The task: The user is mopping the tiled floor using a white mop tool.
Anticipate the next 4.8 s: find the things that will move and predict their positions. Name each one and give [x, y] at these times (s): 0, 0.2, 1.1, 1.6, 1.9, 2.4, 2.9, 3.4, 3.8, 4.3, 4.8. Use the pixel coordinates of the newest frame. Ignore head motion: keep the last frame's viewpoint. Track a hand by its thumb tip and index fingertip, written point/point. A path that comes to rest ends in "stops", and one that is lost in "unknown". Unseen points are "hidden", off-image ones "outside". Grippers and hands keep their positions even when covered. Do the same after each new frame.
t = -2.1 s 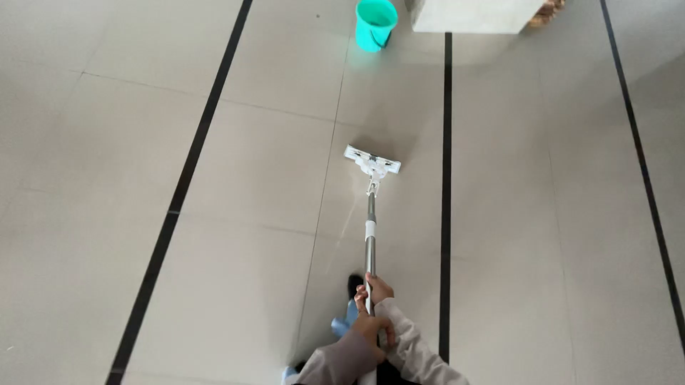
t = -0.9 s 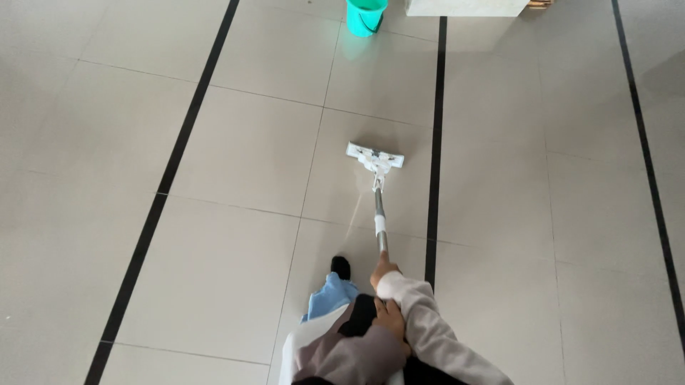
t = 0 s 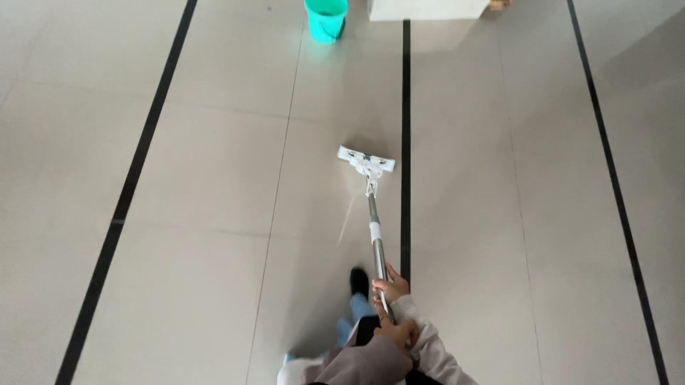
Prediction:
left hand: [413, 364]/[415, 341] [411, 358]/[414, 335] [406, 360]/[403, 325] [412, 366]/[402, 327] [413, 326]/[384, 306] [406, 333]/[372, 320] [420, 362]/[414, 327] [424, 349]/[409, 316] [414, 351]/[402, 316] [411, 357]/[399, 319] [425, 366]/[409, 324]
right hand: [375, 283]/[387, 262] [375, 278]/[388, 259] [373, 270]/[378, 260] [373, 278]/[373, 271] [374, 274]/[377, 268] [371, 281]/[381, 269] [379, 274]/[389, 262] [378, 274]/[388, 260] [373, 271]/[380, 257] [372, 272]/[381, 257] [382, 286]/[391, 272]

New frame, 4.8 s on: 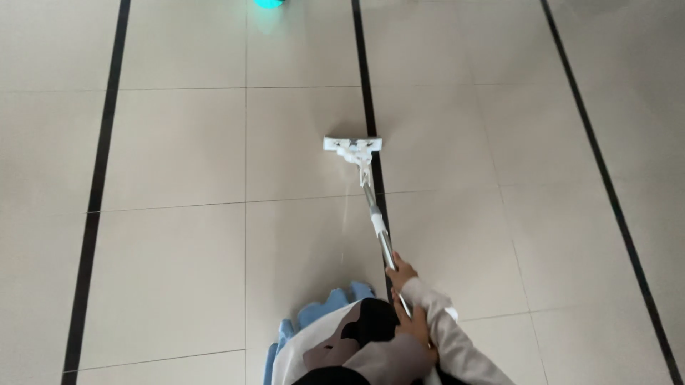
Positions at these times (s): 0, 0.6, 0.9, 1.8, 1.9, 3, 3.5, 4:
white mop with metal handle: [374, 209] [372, 213] [361, 223] [351, 205] [351, 205] [351, 198] [346, 210] [341, 193]
left hand: [438, 350]/[418, 307] [400, 297]/[396, 275] [387, 276]/[385, 268] [370, 258]/[367, 253] [372, 268]/[367, 259] [372, 264]/[362, 253] [390, 290]/[385, 282] [377, 275]/[371, 269]
right hand: [387, 268]/[395, 252] [387, 294]/[393, 266] [379, 310]/[384, 284] [387, 338]/[392, 298] [386, 344]/[388, 305] unknown

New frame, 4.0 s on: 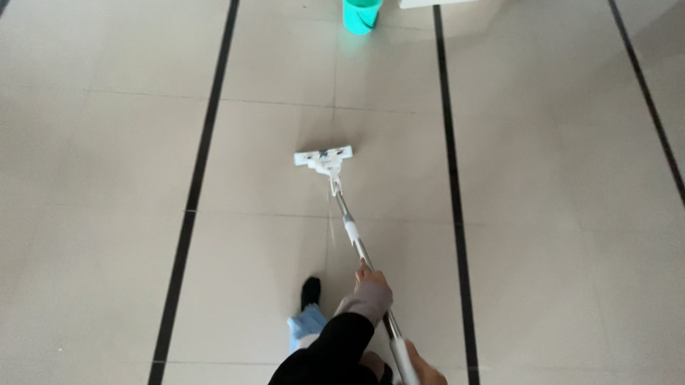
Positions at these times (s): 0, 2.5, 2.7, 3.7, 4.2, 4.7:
white mop with metal handle: [348, 217] [355, 219] [356, 213] [352, 225] [362, 225] [347, 225]
left hand: [386, 294]/[380, 289] [373, 287]/[369, 267] [370, 277]/[364, 259] [375, 279]/[360, 261] [371, 279]/[368, 261] [368, 291]/[367, 277]
right hand: [407, 373]/[407, 335] [371, 379]/[387, 345] [369, 364]/[387, 329] unknown

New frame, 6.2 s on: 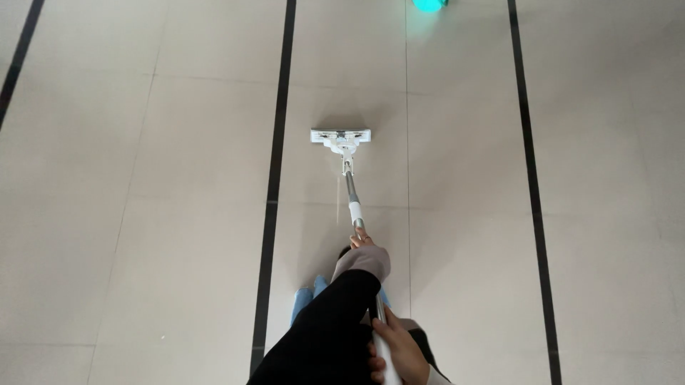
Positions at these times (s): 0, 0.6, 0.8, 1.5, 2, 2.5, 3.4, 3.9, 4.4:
white mop with metal handle: [353, 197] [359, 205] [356, 206] [356, 213] [359, 225] [355, 222] [357, 223] [351, 216] [350, 216]
left hand: [367, 254]/[362, 236] [370, 268]/[369, 248] [373, 270]/[372, 255] [365, 240]/[353, 234] [372, 259]/[365, 242] [370, 260]/[368, 242] [367, 265]/[369, 246] [365, 258]/[365, 238] [365, 254]/[358, 234]
right hand: [376, 319]/[378, 303] [360, 350]/[378, 315] [360, 349]/[377, 314] [370, 364]/[369, 338] [372, 327]/[380, 309] [366, 309]/[380, 283] [359, 312]/[379, 282] [368, 313]/[379, 277] [366, 303]/[374, 277]

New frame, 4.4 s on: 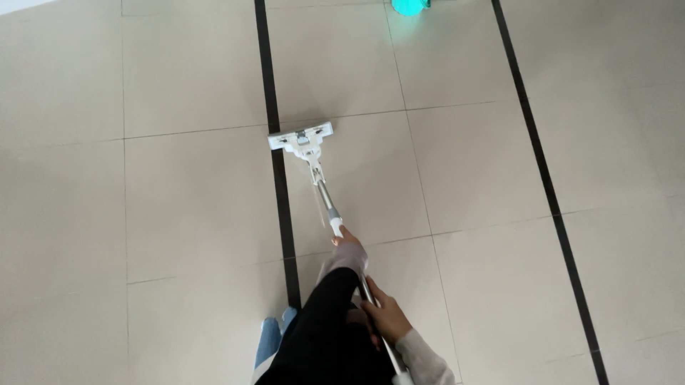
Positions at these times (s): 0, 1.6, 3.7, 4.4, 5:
white mop with metal handle: [333, 213] [337, 222] [322, 229] [325, 224] [339, 230]
left hand: [354, 247]/[344, 228] [359, 275]/[359, 253] [311, 267]/[311, 235] [346, 308]/[349, 278] [365, 287]/[357, 269]
right hand: [364, 303]/[367, 274] [368, 329]/[368, 298] [342, 338]/[350, 309] [344, 312]/[342, 292] [347, 286]/[348, 271]

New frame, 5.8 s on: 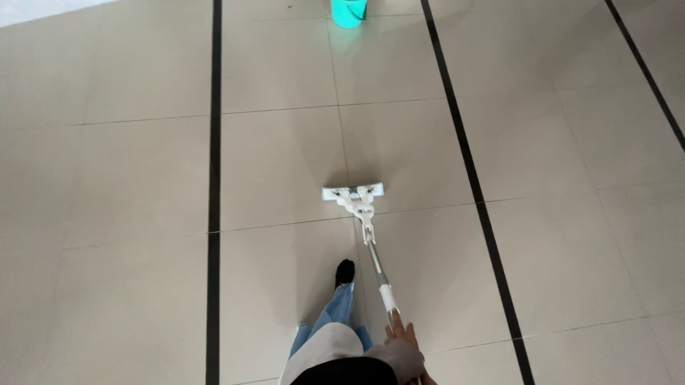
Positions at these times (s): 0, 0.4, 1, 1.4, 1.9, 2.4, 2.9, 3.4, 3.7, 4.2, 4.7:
white mop with metal handle: [382, 278] [385, 272] [386, 263] [384, 253] [383, 267] [394, 276] [385, 270] [383, 258] [384, 259] [383, 268] [387, 282]
left hand: [421, 356]/[410, 326] [420, 344]/[405, 315] [409, 311]/[400, 290] [416, 314]/[406, 295] [434, 347]/[424, 340] [438, 356]/[426, 346] [407, 359]/[408, 343] [409, 318]/[405, 309] [415, 321]/[411, 313] [418, 337]/[411, 324] [429, 364]/[417, 350]
right hand: [398, 381]/[402, 364] [413, 363]/[410, 353] [414, 351]/[410, 333] [416, 358]/[416, 325] unknown

